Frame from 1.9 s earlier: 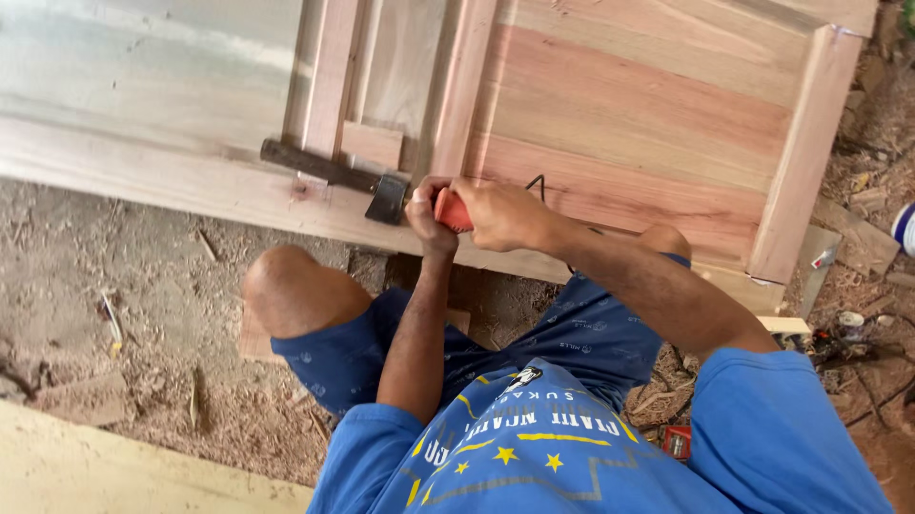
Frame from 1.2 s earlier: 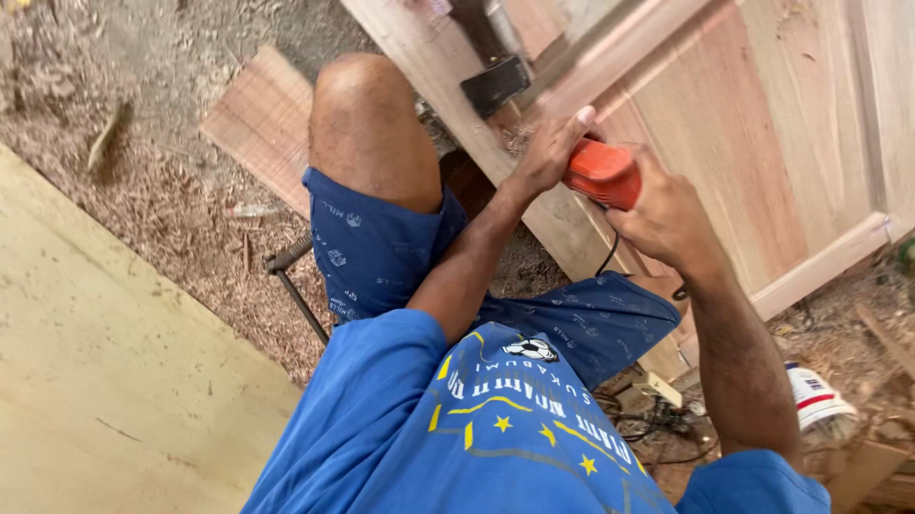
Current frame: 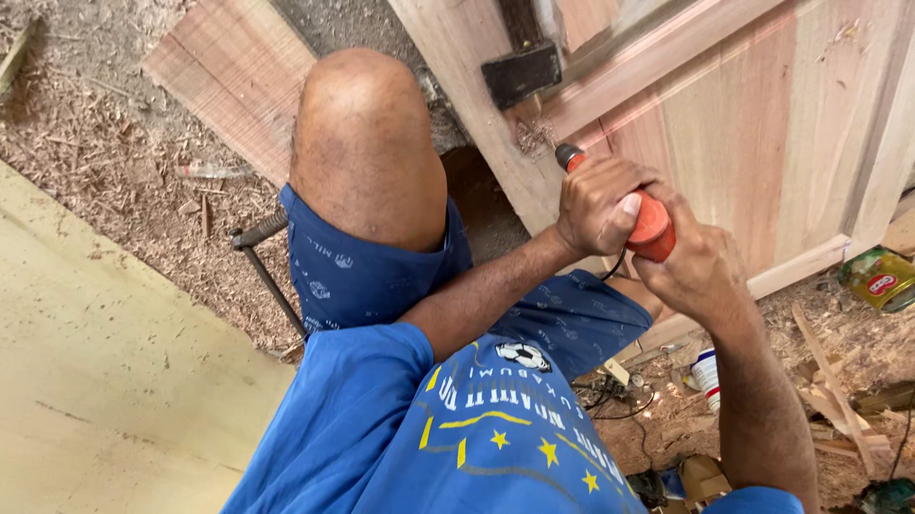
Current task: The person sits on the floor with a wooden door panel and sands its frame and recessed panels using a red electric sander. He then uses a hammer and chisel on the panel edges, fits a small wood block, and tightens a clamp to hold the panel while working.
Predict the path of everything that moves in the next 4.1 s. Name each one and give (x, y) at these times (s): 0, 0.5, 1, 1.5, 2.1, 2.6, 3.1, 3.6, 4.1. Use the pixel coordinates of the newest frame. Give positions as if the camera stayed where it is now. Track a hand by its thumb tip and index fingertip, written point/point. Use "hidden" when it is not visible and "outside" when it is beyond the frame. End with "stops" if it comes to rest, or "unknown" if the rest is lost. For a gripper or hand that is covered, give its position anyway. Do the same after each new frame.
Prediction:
red electric drill: (638, 218) (641, 203) (643, 188) (640, 173) (618, 139) (568, 127) (544, 101) (559, 99) (623, 140)
left hand: (639, 198)/(654, 176) (634, 183)/(652, 164) (635, 166)/(653, 145) (629, 149)/(647, 130) (606, 106)/(629, 91) (583, 92)/(596, 86) (561, 59)/(579, 57) (585, 52)/(593, 61) (639, 80)/(638, 73)
right hand: (640, 243)/(652, 180) (643, 226)/(650, 167) (647, 214)/(654, 146) (643, 203)/(649, 133) (616, 168)/(623, 109) (578, 155)/(587, 93) (546, 132)/(557, 74) (561, 136)/(578, 67) (623, 197)/(647, 131)

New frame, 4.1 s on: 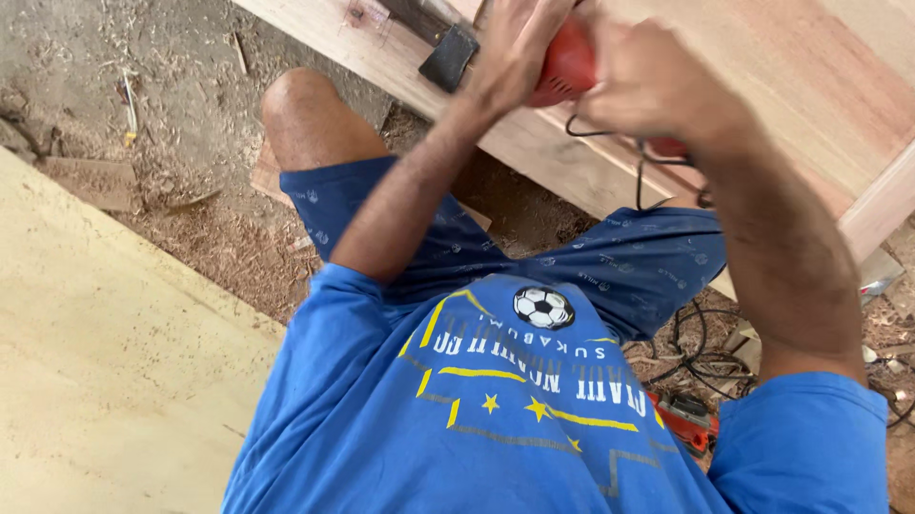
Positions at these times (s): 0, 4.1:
red electric drill: (566, 64) outside
left hand: (544, 10)/(556, 10) outside
right hand: (588, 108)/(578, 41) (441, 17)/outside

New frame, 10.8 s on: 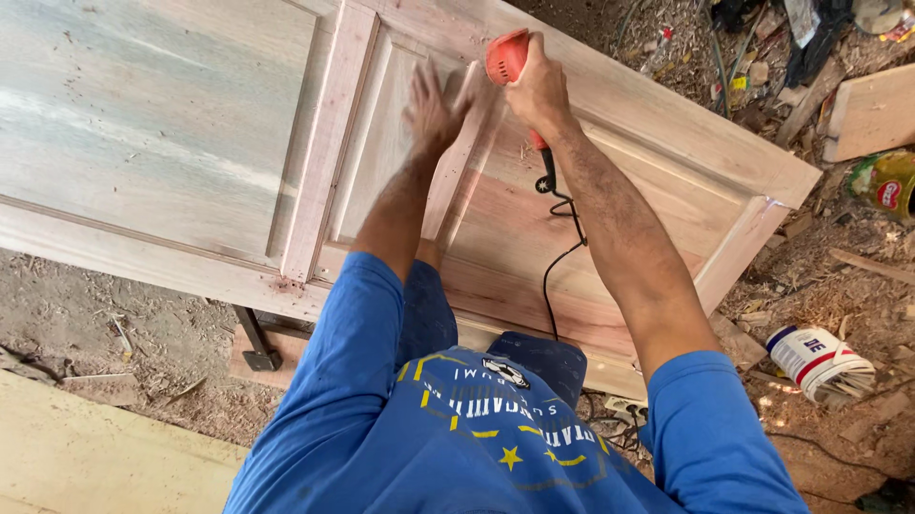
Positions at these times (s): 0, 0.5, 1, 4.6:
red electric drill: (510, 63) (536, 58) outside hidden
left hand: (486, 86)/(440, 35) (462, 148)/(415, 71) (463, 149)/(414, 69) (361, 12)/outside
right hand: (506, 72)/(523, 21) (547, 89)/(564, 39) (446, 1)/outside unknown

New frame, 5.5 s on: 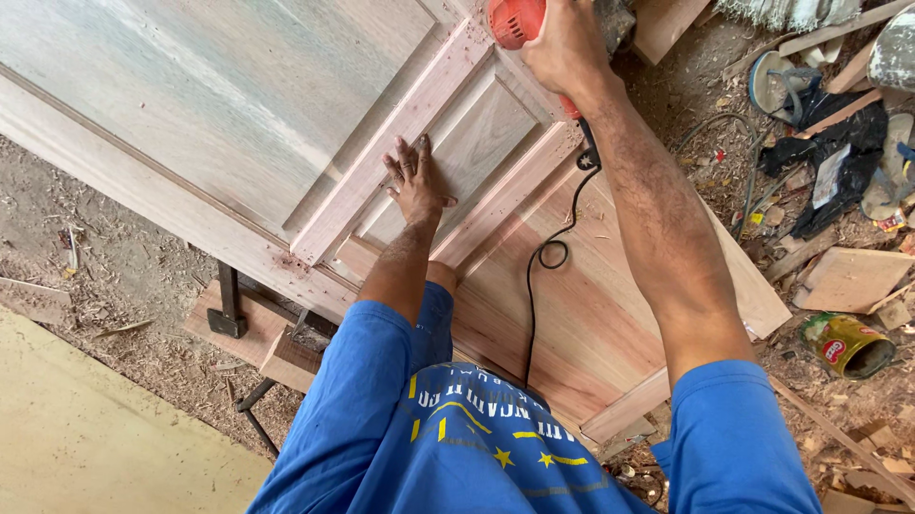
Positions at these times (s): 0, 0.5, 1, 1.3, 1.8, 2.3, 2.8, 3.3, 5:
red electric drill: (520, 23) (589, 16) (582, 272) (558, 332) (540, 349) (538, 342) stops
left hand: (460, 205)/(426, 123) (457, 206)/(427, 125) (457, 196)/(423, 113) (464, 181)/(434, 107) (372, 282)/(369, 272) (332, 296)/(338, 291) (478, 351)/(483, 321) (460, 340)/(458, 298) (517, 358)/(549, 335)
right hand: (531, 38)/outside (588, 49)/outside (585, 288)/(573, 269) (558, 337)/(552, 317) (547, 333)/(543, 318) (537, 328)/(537, 319) (516, 436)/(519, 430) (533, 426)/(533, 421) unknown

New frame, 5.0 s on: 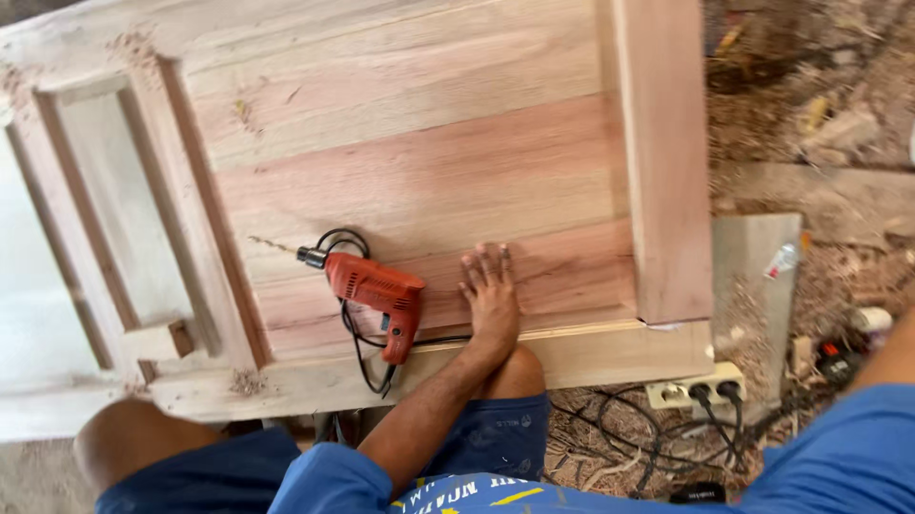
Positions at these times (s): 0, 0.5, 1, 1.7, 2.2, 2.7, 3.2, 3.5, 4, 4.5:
black hatchet-style hammer: (162, 447) (162, 447) (162, 447) (162, 447) (162, 447) (162, 447) (179, 428) (115, 475) (195, 360) (257, 349)
bunch of wooden pegs: hidden hidden (826, 170) (278, 274) (178, 298) (88, 442) (169, 421) (116, 480) (258, 431) (221, 309)
single wooden peg: hidden hidden hidden hidden (210, 326) (256, 313) (260, 331) (258, 337) hidden hidden
left hand: (517, 304)/(502, 247) (525, 281)/(512, 230) (536, 234)/(519, 191) (250, 265)/(272, 264) (150, 302)/(185, 282) (106, 415)/(111, 423) (188, 415)/(175, 417) (148, 448)/(116, 453) (236, 413)/(236, 404) (239, 326)/(200, 315)

